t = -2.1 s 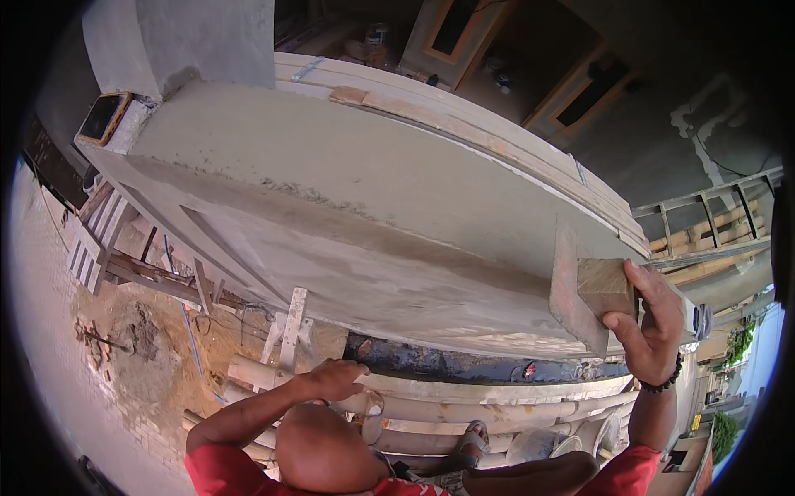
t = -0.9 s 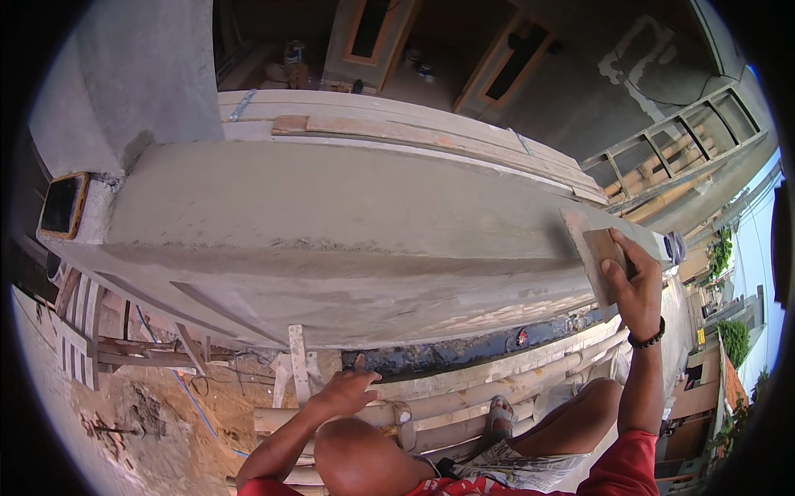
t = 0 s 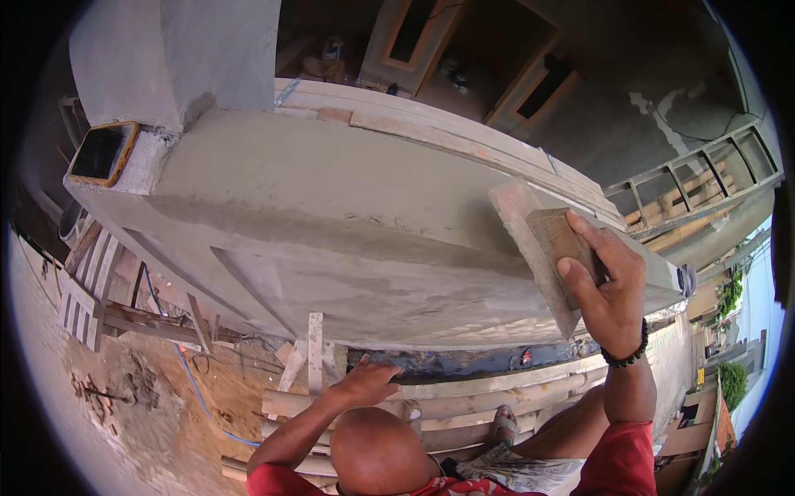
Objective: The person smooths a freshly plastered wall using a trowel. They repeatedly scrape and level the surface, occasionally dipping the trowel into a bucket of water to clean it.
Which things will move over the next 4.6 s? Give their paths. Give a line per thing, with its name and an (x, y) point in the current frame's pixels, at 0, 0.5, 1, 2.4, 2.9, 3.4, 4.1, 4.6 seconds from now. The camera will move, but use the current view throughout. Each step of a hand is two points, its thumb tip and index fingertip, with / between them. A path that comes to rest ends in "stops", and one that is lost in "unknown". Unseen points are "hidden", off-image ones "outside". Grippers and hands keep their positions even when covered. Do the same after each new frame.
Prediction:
plastering trowel with wooden block handle: (547, 252) (626, 289) (550, 283) (416, 267) (508, 237) (507, 245) (568, 271) (469, 299)
right hand: (568, 265)/(572, 215) (634, 299)/(649, 261) (525, 301)/(564, 276) (443, 309)/(426, 254) (533, 268)/(537, 182) (536, 259)/(514, 205) (591, 275)/(582, 227) (448, 326)/(485, 290)

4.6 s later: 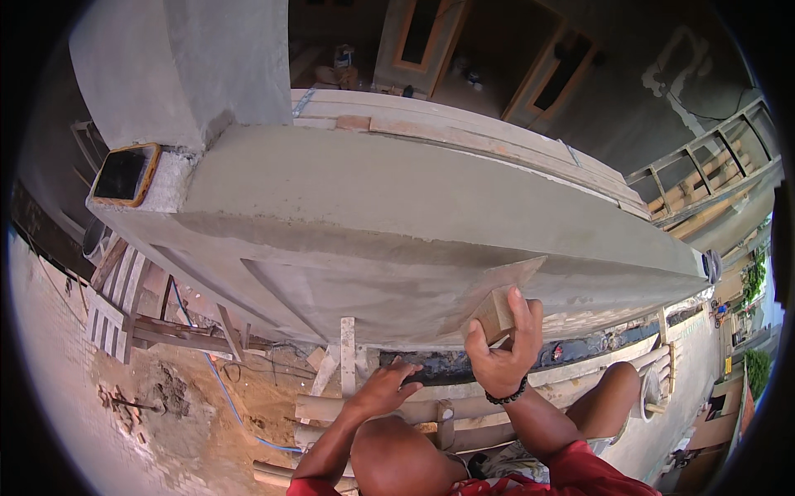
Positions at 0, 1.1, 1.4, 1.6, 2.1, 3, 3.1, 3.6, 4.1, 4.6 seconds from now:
plastering trowel with wooden block handle: (494, 298) (463, 279) (506, 282) (495, 318) (542, 283) (578, 302) (580, 292) (523, 314) (472, 375) (391, 357)
left hand: (419, 385)/(417, 370) (407, 390)/(405, 374) (409, 386)/(408, 370) (409, 383)/(407, 367) (417, 382)/(414, 366) (435, 380)/(433, 366) (436, 380)/(434, 366) (436, 382)/(434, 370) (439, 390)/(440, 371) (396, 374)/(376, 354)
right hand: (476, 325)/(510, 288) (455, 314)/(462, 277) (490, 306)/(519, 264) (488, 333)/(513, 295) (520, 312)/(555, 277) (556, 316)/(585, 290) (557, 313)/(586, 287) (517, 336)/(539, 304) (489, 356)/(461, 344) (437, 377)/(426, 378)

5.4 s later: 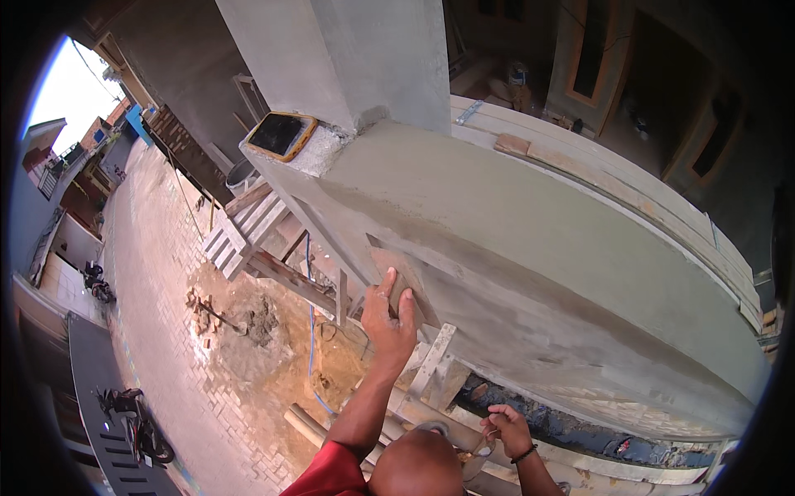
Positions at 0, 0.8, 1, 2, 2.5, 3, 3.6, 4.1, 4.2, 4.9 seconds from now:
plastering trowel with wooden block handle: (400, 288) (362, 255) (360, 247) (494, 424) (505, 230) (659, 271) (505, 231) (380, 198) (398, 208) (615, 435)
left hand: (407, 289)/(389, 264) (362, 255)/(345, 231) (360, 247)/(338, 218) (472, 416)/(497, 367) (492, 389)/(510, 346) (477, 370)/(490, 341) (471, 365)/(482, 343) (474, 362)/(487, 344) (470, 364)/(483, 347) (467, 376)/(474, 366)
right hand: (492, 416)/(489, 410) (486, 422)/(483, 414) (491, 421)/(488, 412) (503, 417)/(491, 390) (545, 251)/(531, 184) (662, 290)/(671, 230) (546, 247)/(521, 190) (415, 196)/(386, 152) (440, 213)/(408, 166) (604, 465)/(607, 430)

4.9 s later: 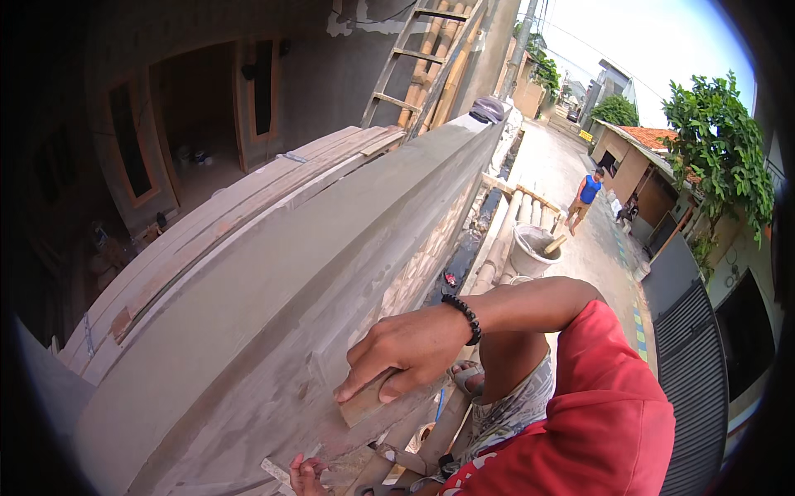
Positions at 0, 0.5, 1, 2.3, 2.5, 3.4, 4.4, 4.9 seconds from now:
plastering trowel with wooden block handle: (354, 387) (482, 271) (579, 259) (333, 134) (409, 149) (382, 238) (282, 471) outside
left hand: (308, 466)/(303, 454) (340, 465)/(336, 456) (320, 469)/(322, 465) (332, 454)/(326, 434) (331, 458)/(327, 437) (354, 477)/(342, 464) (288, 485)/(258, 468) outside
right hand: (386, 398)/(344, 396) (492, 271)/(481, 257) (588, 257)/(582, 250) (347, 123)/(326, 109) (418, 136)/(396, 124) (404, 212)/(365, 205) (255, 452)/(248, 469) (299, 471)/(297, 474)

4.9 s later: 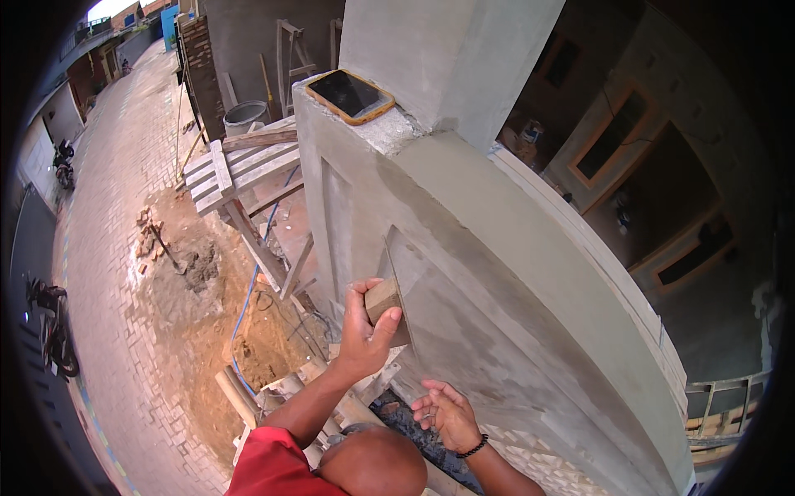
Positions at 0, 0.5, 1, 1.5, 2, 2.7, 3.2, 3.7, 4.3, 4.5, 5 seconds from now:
plastering trowel with wooden block handle: (393, 301) (415, 198) (407, 193) (444, 224) (437, 223) (400, 266) (393, 256) (396, 245) (396, 267) (439, 230) (466, 252)
left hand: (397, 309)/(380, 272) (409, 219)/(398, 174) (402, 211)/(393, 166) (440, 251)/(435, 203) (440, 250)/(430, 201) (401, 270)/(393, 232) (394, 261)/(388, 224) (389, 255)/(386, 216) (400, 269)/(398, 232) (435, 255)/(430, 209) (461, 282)/(463, 233)
right hand: (433, 392)/(422, 385) (423, 419)/(416, 410) (422, 425)/(417, 414) (423, 432)/(417, 420) (421, 434)/(415, 423) (414, 439)/(410, 428) (408, 441)/(406, 428) (410, 440)/(408, 427) (407, 439)/(406, 426) (408, 438)/(407, 427) (414, 438)/(412, 426)

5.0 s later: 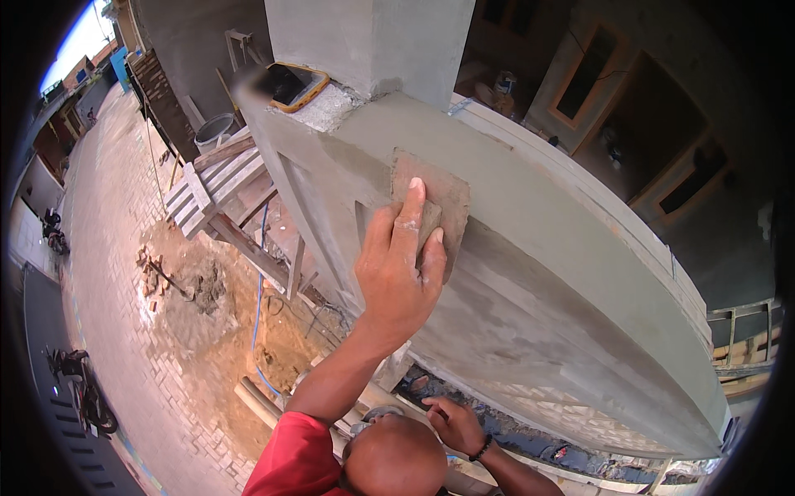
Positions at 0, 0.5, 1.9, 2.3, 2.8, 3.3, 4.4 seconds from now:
plastering trowel with wooden block handle: (427, 213) (469, 230) (529, 276) (543, 292) (542, 294) (324, 201) (413, 335)
left hand: (431, 246)/(418, 193) (460, 268)/(457, 219) (506, 306)/(547, 280) (527, 315)/(576, 292) (526, 320)/(574, 301) (330, 211)/(303, 163) (394, 347)/(400, 316)
right hand: (431, 415)/(427, 402) (435, 415)/(429, 404) (437, 416)/(433, 402) (437, 418)/(432, 404) (436, 417)/(433, 405) (443, 417)/(441, 404) (449, 403)/(445, 390)

